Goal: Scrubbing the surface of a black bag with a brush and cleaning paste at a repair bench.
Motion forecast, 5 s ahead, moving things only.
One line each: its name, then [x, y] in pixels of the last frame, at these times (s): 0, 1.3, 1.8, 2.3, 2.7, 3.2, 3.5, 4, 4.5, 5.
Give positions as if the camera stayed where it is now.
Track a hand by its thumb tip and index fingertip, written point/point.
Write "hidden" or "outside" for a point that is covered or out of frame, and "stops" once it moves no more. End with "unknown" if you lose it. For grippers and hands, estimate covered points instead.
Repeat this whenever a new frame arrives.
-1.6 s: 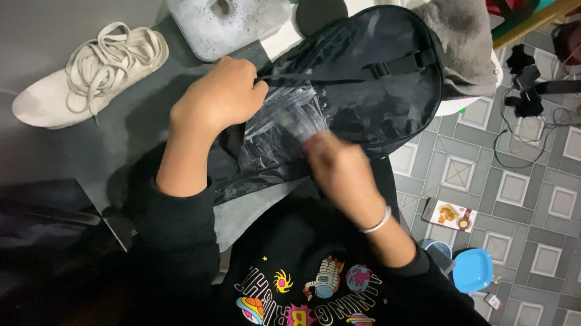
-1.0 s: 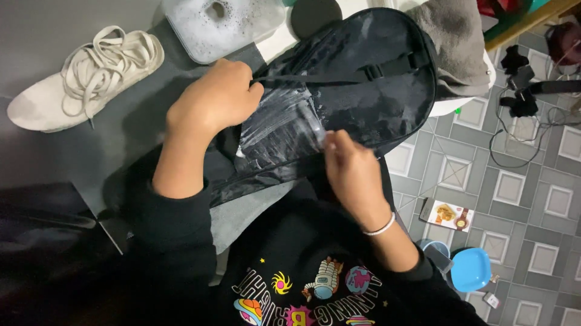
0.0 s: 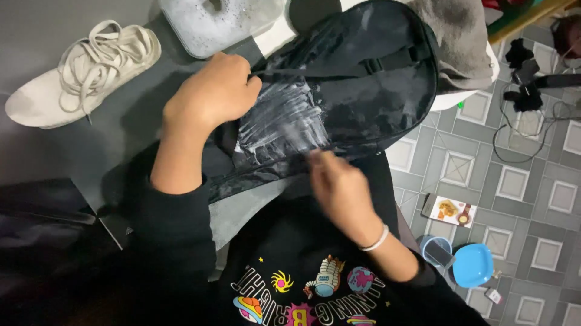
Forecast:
clear toothbrush: [308, 148] [319, 159] [287, 163] [273, 149] [272, 130] [279, 123] [284, 133] [291, 114] [299, 110] [311, 101]
right hand: [314, 169]/[313, 160] [336, 182]/[335, 179] [299, 176]/[309, 183] [284, 155]/[285, 158] [281, 127]/[279, 131] [287, 120]/[288, 126] [296, 129]/[294, 135] [300, 109]/[299, 113] [310, 107]/[307, 107] [322, 100]/[319, 99]

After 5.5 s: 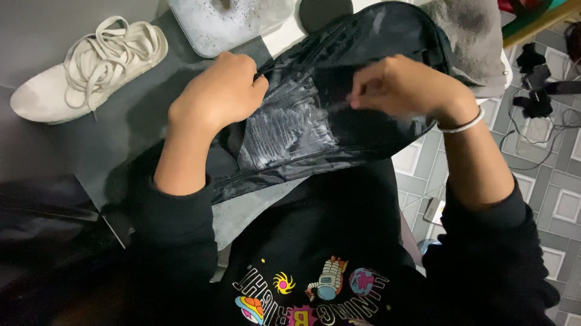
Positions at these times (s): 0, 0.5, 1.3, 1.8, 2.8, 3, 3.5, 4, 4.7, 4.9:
clear toothbrush: [340, 104] [346, 99] [324, 103] [302, 115] [304, 103] [312, 122] [301, 137] [306, 129] [323, 125] [326, 117]
right hand: [354, 106]/[352, 106] [368, 98]/[366, 101] [337, 107]/[335, 107] [312, 117]/[311, 118] [321, 110]/[324, 112] [327, 127]/[324, 122] [317, 132]/[313, 132] [318, 120]/[323, 129] [340, 122]/[331, 121] [342, 114]/[335, 111]

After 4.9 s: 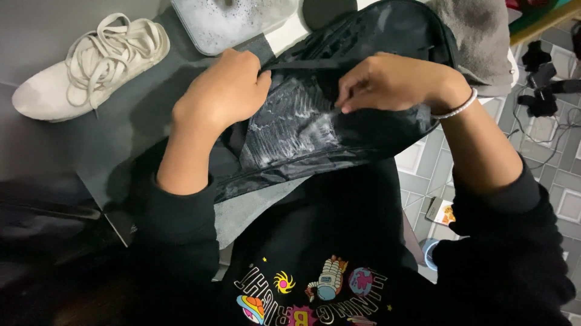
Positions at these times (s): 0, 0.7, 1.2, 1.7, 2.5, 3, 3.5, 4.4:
clear toothbrush: [330, 115] [352, 114] [343, 90] [333, 96] [344, 116] [324, 99] [323, 96] [322, 110]
left hand: [267, 75]/[239, 86] [266, 72]/[239, 87] [263, 74]/[241, 85] [265, 71]/[241, 86] [259, 73]/[247, 101] [259, 73]/[246, 101] [260, 74]/[239, 88] [262, 75]/[240, 88]
right hand: [345, 112]/[338, 109] [369, 110]/[361, 113] [368, 97]/[360, 92] [342, 108]/[343, 109] [343, 119]/[340, 113] [335, 117]/[335, 119] [331, 116]/[337, 118] [328, 126]/[327, 121]

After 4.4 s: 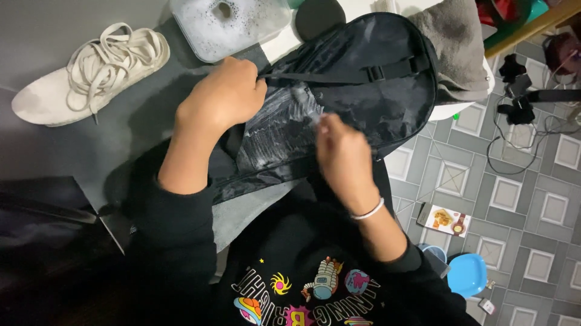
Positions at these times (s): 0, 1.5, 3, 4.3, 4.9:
clear toothbrush: [315, 115] [275, 160] [325, 145] [317, 159] [270, 172]
right hand: [321, 129]/[320, 125] [282, 177]/[278, 168] [335, 163]/[335, 158] [329, 180]/[329, 177] [287, 188]/[288, 187]

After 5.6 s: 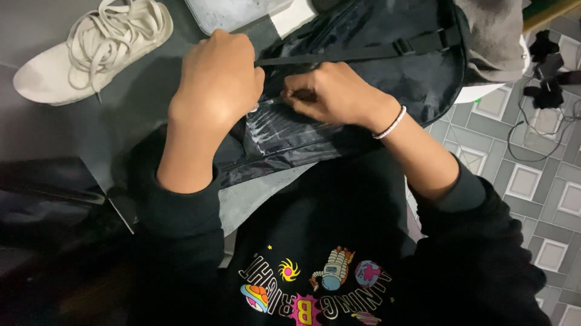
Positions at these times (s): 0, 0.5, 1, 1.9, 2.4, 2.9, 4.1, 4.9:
clear toothbrush: [272, 101] [282, 138] [302, 113] [307, 17] [311, 13] [330, 14] [335, 45] [346, 50]
left hand: [246, 65]/[231, 80] [242, 60]/[231, 80] [240, 65]/[234, 79] [255, 71]/[239, 78] [259, 68]/[239, 79] [320, 65]/[304, 38] [342, 273]/[353, 261] [309, 218]/[322, 277]
right hand: [292, 101]/[291, 103] [297, 133]/[304, 135] [329, 107]/[323, 117] [335, 32]/[335, 34] [334, 33]/[334, 28] [355, 35]/[354, 39] [353, 66]/[348, 66] [367, 70]/[363, 64]

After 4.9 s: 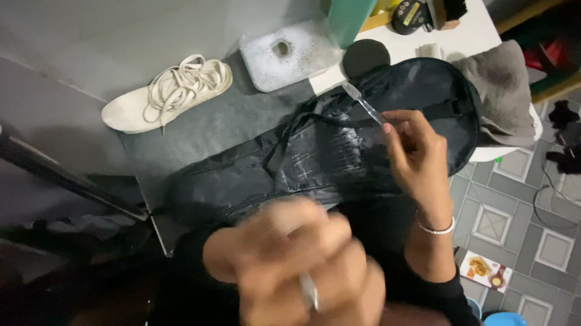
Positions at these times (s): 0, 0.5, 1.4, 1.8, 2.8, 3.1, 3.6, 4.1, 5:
clear toothbrush: [369, 109] [370, 141] [372, 149] [378, 175] [369, 165] [373, 170] [352, 124] [358, 161] [349, 121]
long black bag with strap: [342, 154] [349, 144] stops
left hand: [342, 234]/[349, 284] [305, 105]/[308, 107] [314, 106]/[311, 86] [312, 106]/[309, 103] [311, 105]/[305, 112] stops
right hand: [387, 126]/[384, 120] [391, 142]/[386, 143] [393, 152]/[385, 147] [399, 171]/[391, 173] [387, 167]/[386, 173] [395, 171]/[387, 176] [369, 129]/[369, 132] [375, 164]/[376, 170] [368, 125]/[365, 126]

